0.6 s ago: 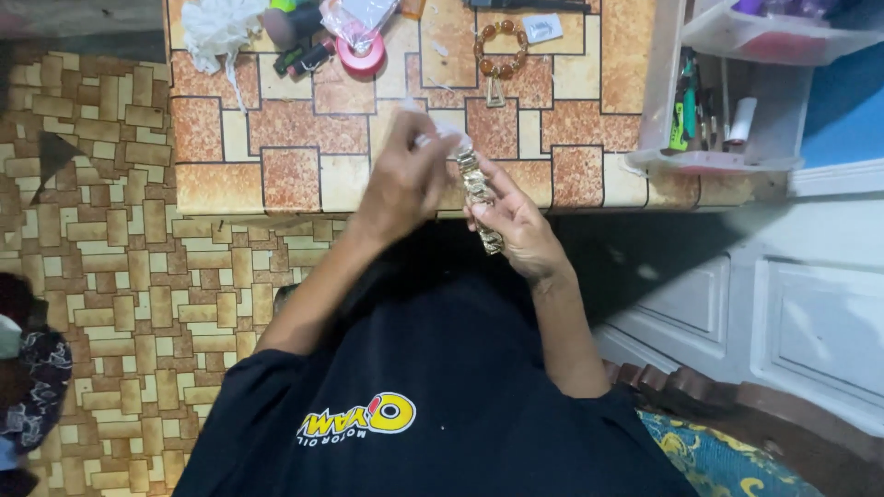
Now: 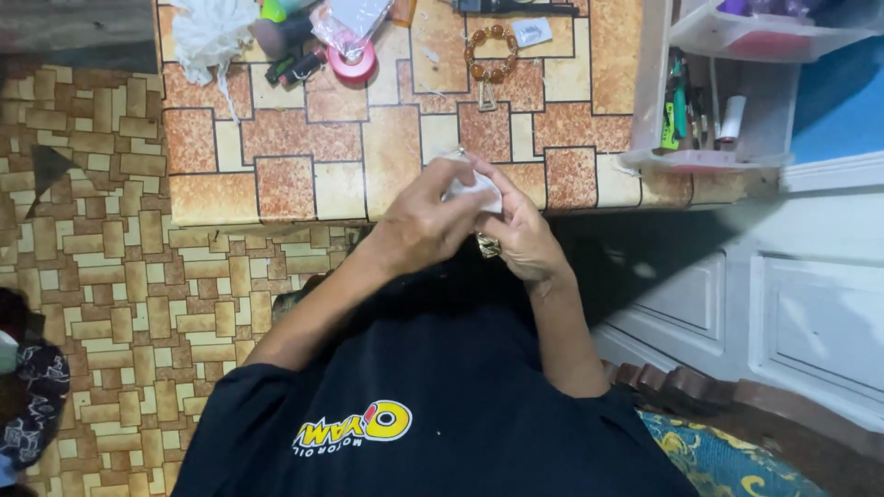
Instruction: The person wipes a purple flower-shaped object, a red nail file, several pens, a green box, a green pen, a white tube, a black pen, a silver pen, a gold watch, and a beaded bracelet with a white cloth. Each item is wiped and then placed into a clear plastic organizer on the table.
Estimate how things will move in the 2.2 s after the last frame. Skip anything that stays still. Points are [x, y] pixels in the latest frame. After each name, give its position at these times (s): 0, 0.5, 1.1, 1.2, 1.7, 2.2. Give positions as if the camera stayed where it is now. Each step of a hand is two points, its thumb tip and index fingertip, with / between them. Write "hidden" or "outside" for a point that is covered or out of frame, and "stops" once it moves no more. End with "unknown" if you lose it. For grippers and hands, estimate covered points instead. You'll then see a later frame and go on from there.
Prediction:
gold watch: [482, 218] [477, 212] [479, 203] [476, 207] [477, 196] [487, 156]
small white cloth: [477, 188] [438, 146] [460, 153] [443, 145] [466, 173] [437, 172]
left hand: [483, 206]/[497, 198] [435, 152]/[450, 145] [462, 162]/[469, 155] [442, 152]/[457, 146] [477, 185]/[487, 180] [440, 182]/[443, 179]
right hand: [465, 220]/[467, 153] [468, 218]/[463, 186] [469, 208]/[469, 174] [465, 217]/[466, 182] [472, 210]/[469, 151] [521, 165]/[514, 135]

